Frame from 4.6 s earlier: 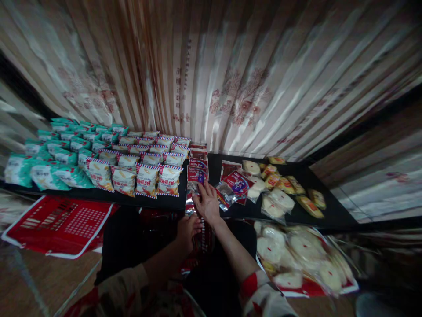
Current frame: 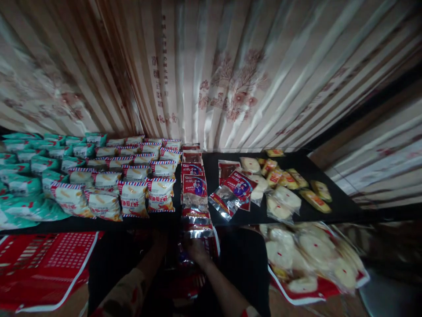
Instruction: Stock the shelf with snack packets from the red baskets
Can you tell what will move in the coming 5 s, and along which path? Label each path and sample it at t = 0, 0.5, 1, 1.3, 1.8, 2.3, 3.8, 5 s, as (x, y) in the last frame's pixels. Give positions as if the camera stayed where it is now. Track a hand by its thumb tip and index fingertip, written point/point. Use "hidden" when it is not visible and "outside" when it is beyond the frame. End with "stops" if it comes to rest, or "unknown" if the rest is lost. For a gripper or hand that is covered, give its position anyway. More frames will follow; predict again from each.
red and silver snack packet: hidden hidden (181, 256) (176, 255) (180, 263) (192, 252) (215, 194) (199, 164)

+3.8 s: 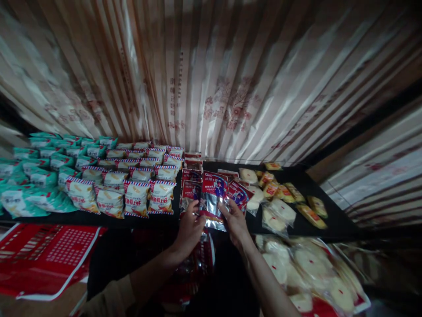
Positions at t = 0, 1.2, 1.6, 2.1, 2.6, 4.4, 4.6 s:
red and silver snack packet: (213, 200) (199, 170) (196, 170) (194, 170) stops
left hand: (205, 215)/(199, 201) (202, 216)/(206, 207) (201, 209)/(204, 201) (201, 204)/(200, 196) (199, 200)/(197, 190) unknown
right hand: (219, 200)/(219, 195) (203, 173)/(207, 167) (200, 174)/(205, 166) (201, 175)/(201, 168) (198, 176)/(201, 170) (176, 253)/(173, 243) unknown

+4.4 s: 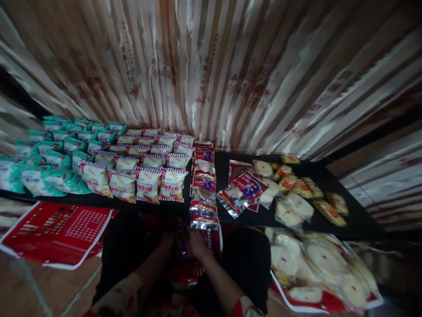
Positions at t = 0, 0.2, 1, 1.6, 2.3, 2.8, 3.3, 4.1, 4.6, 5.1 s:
red and silver snack packet: (182, 242) (182, 242) (183, 242) (203, 247) (219, 242) (226, 200) (219, 163) (209, 149) (207, 148) (206, 146)

